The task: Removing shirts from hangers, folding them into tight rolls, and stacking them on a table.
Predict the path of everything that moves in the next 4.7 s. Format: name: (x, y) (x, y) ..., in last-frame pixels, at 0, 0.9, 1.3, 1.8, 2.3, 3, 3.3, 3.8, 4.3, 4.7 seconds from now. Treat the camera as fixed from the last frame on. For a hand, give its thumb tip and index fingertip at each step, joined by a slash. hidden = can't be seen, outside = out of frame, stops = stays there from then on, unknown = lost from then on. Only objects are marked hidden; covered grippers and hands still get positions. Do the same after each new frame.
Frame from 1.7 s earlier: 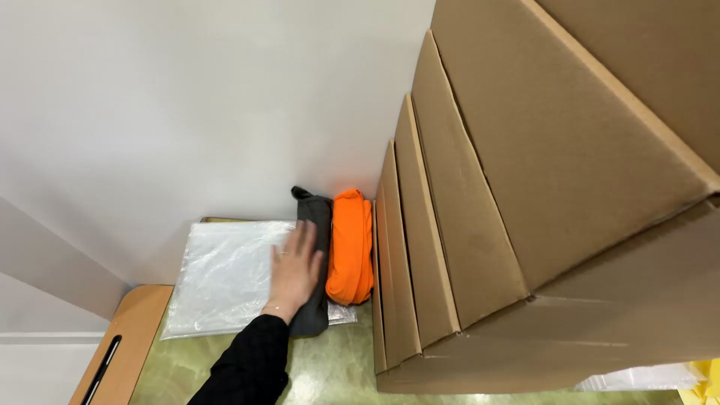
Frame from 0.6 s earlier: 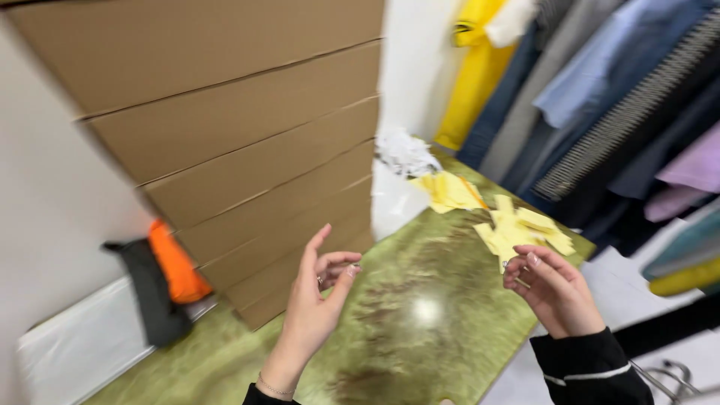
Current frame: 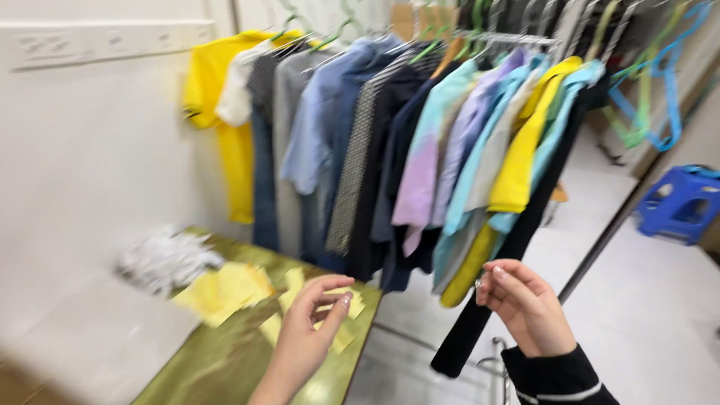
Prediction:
black drawstring pants: (512, 247) (512, 247) (584, 206) (591, 191) (571, 233) (562, 237) (548, 239) (537, 263) (562, 344) (572, 330)
silver wire hanger: hidden (603, 68) (621, 57) (689, 67) (627, 93) (612, 93) (613, 102) stops
left hand: (347, 298)/(353, 286) (601, 111)/(587, 93) (631, 72)/(608, 85) (629, 144)/(620, 146) (618, 127)/(580, 132) (609, 132)/(573, 136) (597, 132)/(561, 137) (595, 131)/(588, 139) (595, 220)/(598, 189) (526, 263)/(520, 246)
right hand: (499, 273)/(487, 270) (594, 75)/(602, 84) (616, 65)/(613, 70) (650, 44)/(646, 56) (629, 61)/(623, 74) (630, 65)/(625, 74) (626, 68)/(622, 79) (589, 140)/(612, 119) (585, 204)/(584, 194) (628, 191)/(620, 184)

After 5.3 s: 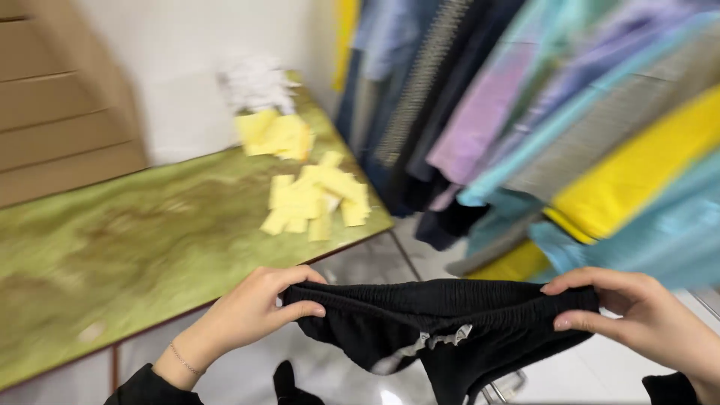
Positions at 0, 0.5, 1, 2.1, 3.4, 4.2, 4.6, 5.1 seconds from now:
black drawstring pants: (450, 332) (190, 376) outside outside outside outside outside (22, 306)
left hand: (325, 308)/(327, 300) outside outside outside outside outside outside outside
right hand: (560, 324)/(549, 297) (319, 290)/(317, 269) (61, 271)/(71, 275) outside (181, 260)/(175, 253) (80, 245)/(91, 238) (51, 261)/(58, 242) (242, 320)/(275, 304)

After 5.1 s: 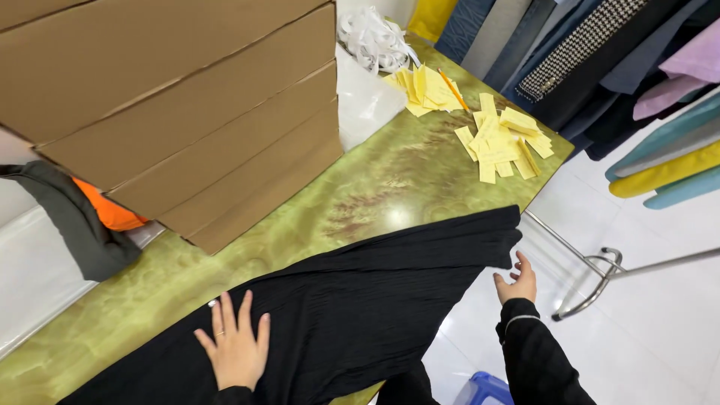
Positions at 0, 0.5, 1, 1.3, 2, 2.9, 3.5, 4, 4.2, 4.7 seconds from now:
black drawstring pants: (321, 326) (330, 309) (341, 316) (331, 319) (312, 325) (270, 295) (290, 282) (291, 286) (295, 288) (297, 298)
left hand: (265, 317)/(247, 294) (256, 307)/(236, 294) (257, 309)/(239, 296) (257, 312)/(239, 297) (171, 373)/(133, 374) (286, 345)/(274, 338) (262, 339)/(259, 343) (273, 384)/(243, 395) (304, 385)/(269, 397) (264, 402)/outside
right hand: (495, 273)/(519, 250) (518, 245)/(515, 232) (543, 243)/(533, 239) (513, 218)/(515, 214) (471, 126)/(479, 121) (442, 156)/(455, 155) (464, 114)/(477, 112) (459, 156)/(465, 148) (461, 152)/(462, 143) (444, 148)/(443, 141)

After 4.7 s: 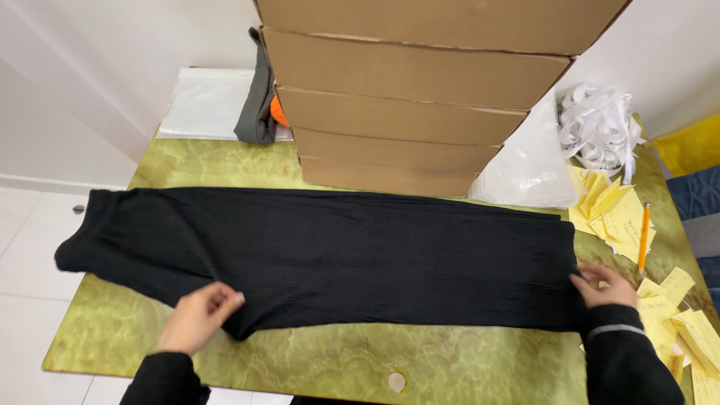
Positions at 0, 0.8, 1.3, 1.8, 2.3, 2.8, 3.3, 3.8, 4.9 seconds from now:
black drawstring pants: (326, 261) (331, 260) (333, 253) (333, 252) (330, 250) (297, 244) (294, 248) (314, 244) (354, 250)
left hand: (241, 299)/(235, 307) (281, 199)/(274, 199) (286, 177)/(276, 166) (253, 290)/(229, 260) (97, 227)/(72, 230) (78, 208)/(76, 217) (104, 238)/(94, 261) (166, 239)/(149, 237) (209, 241)/(197, 225)
right hand: (571, 275)/(578, 268) (544, 236)/(551, 234) (562, 207)/(571, 199) (489, 272)/(512, 244) (357, 256)/(374, 228) (319, 233)/(335, 215) (297, 248)/(308, 222) (251, 290)/(257, 261) (259, 228)/(265, 227)

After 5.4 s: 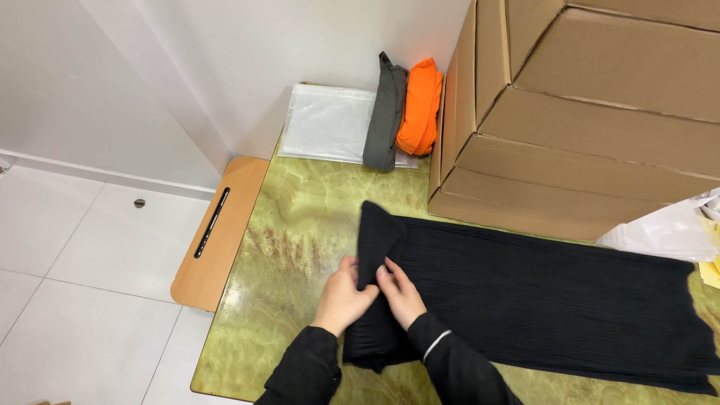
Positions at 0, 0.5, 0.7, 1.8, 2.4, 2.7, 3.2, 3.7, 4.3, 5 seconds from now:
black drawstring pants: (489, 295) (492, 294) (492, 296) (512, 299) (490, 307) (485, 312) (478, 315) (483, 330) (501, 342) (378, 232)
left hand: (373, 284)/(363, 267) (389, 293)/(361, 272) (397, 298)/(370, 281) (450, 299)/(437, 297) (454, 303)/(454, 295) (456, 305)/(434, 301) (489, 356)/(484, 327) (477, 335)/(450, 315) (523, 366)/(522, 354) (374, 256)/(363, 238)
right hand: (380, 272)/(384, 259) (420, 258)/(423, 251) (418, 264)/(431, 242) (460, 298)/(470, 276) (467, 296)/(486, 281) (468, 308)/(475, 296) (504, 303)/(483, 309) (479, 346)/(500, 341) (527, 350)/(524, 355) (412, 246)/(412, 236)

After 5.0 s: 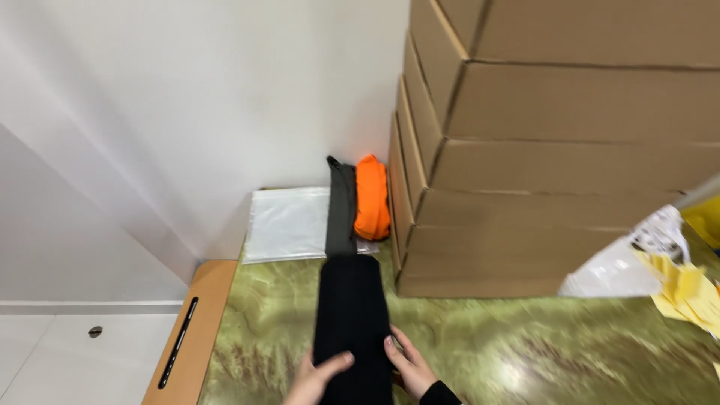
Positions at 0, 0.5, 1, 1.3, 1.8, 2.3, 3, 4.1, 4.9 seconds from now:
black drawstring pants: (352, 328) (304, 205) (311, 215) (308, 215) (308, 215) hidden hidden hidden hidden
left hand: (350, 358)/(338, 338) (304, 202)/(293, 204) (305, 217)/(286, 206) (327, 274)/(320, 251) (519, 338)/(526, 336) outside unknown

